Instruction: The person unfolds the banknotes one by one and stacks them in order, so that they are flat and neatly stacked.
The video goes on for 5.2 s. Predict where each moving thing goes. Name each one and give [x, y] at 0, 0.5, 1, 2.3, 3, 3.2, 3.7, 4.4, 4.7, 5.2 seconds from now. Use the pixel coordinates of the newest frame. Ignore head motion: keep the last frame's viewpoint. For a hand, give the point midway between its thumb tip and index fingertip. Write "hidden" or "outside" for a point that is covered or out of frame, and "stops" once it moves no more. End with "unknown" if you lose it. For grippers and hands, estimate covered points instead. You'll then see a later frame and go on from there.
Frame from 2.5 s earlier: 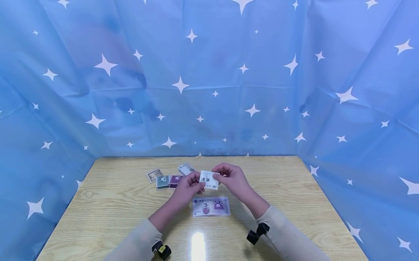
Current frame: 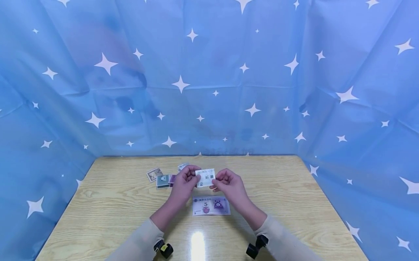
pale green 2 banknote: [206, 178] [208, 182] [208, 184] [210, 186] [209, 185] [209, 186] [211, 186] [214, 187] [216, 192] [212, 201]
left hand: [206, 174] [209, 176] [211, 178] [213, 180] [212, 179] [213, 180] [212, 180] [211, 181] [209, 187] [205, 194]
right hand: [219, 180] [220, 175] [217, 178] [218, 180] [216, 180] [217, 182] [220, 183] [221, 182] [225, 186] [225, 194]

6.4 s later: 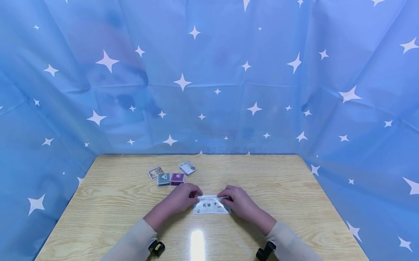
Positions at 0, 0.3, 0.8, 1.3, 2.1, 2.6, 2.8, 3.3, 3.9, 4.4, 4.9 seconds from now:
whitish 1 banknote: [187, 168] [187, 168] [187, 168] [187, 168] [187, 168] [187, 168] [187, 168] [187, 168] [187, 167] [193, 165] [197, 165]
left hand: [205, 199] [205, 199] [205, 199] [205, 197] [192, 166] [188, 162] [190, 164] [192, 170] [193, 170] [196, 164] [200, 161]
right hand: [224, 200] [224, 200] [224, 200] [224, 198] [212, 172] [199, 160] [196, 162] [192, 167] [194, 166] [199, 162] [203, 160]

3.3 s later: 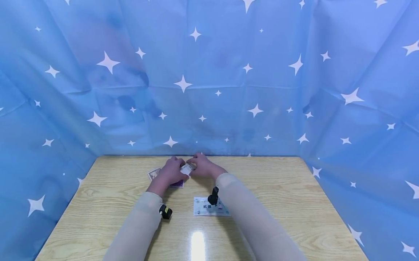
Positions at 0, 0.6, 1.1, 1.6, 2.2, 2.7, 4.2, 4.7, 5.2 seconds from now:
whitish 1 banknote: [187, 170] [188, 169] [193, 167] [198, 167] [206, 181] [212, 193] stops
left hand: [192, 171] [193, 171] [196, 166] [201, 163] [209, 176] [213, 188] stops
right hand: [192, 168] [194, 167] [199, 163] [204, 162] [214, 176] [220, 188] [221, 190] [222, 191] [225, 190]

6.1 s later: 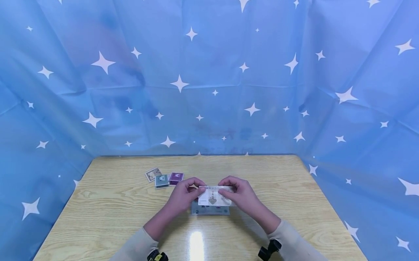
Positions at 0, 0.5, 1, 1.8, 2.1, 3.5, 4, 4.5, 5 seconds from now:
whitish 1 banknote: [215, 196] [213, 201] [210, 205] [209, 207] stops
left hand: [210, 188] [205, 194] [205, 198] [202, 200] [202, 201] [179, 174] [179, 178] [181, 179] [183, 175]
right hand: [224, 189] [225, 193] [222, 198] [222, 200] [222, 200] [189, 174] [183, 179] [185, 180] [188, 175]

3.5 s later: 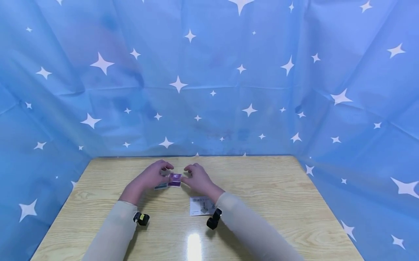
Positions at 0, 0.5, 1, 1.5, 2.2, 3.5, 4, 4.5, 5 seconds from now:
dark purple folded banknote: [175, 180] [175, 179] [177, 179] [179, 178] [191, 171] [204, 176] [206, 182] stops
left hand: [177, 174] [177, 179] [179, 179] [182, 176] [191, 170] [204, 172] [208, 177] [211, 180] [210, 180]
right hand: [187, 175] [181, 179] [183, 181] [186, 175] [200, 165] [218, 177] stops

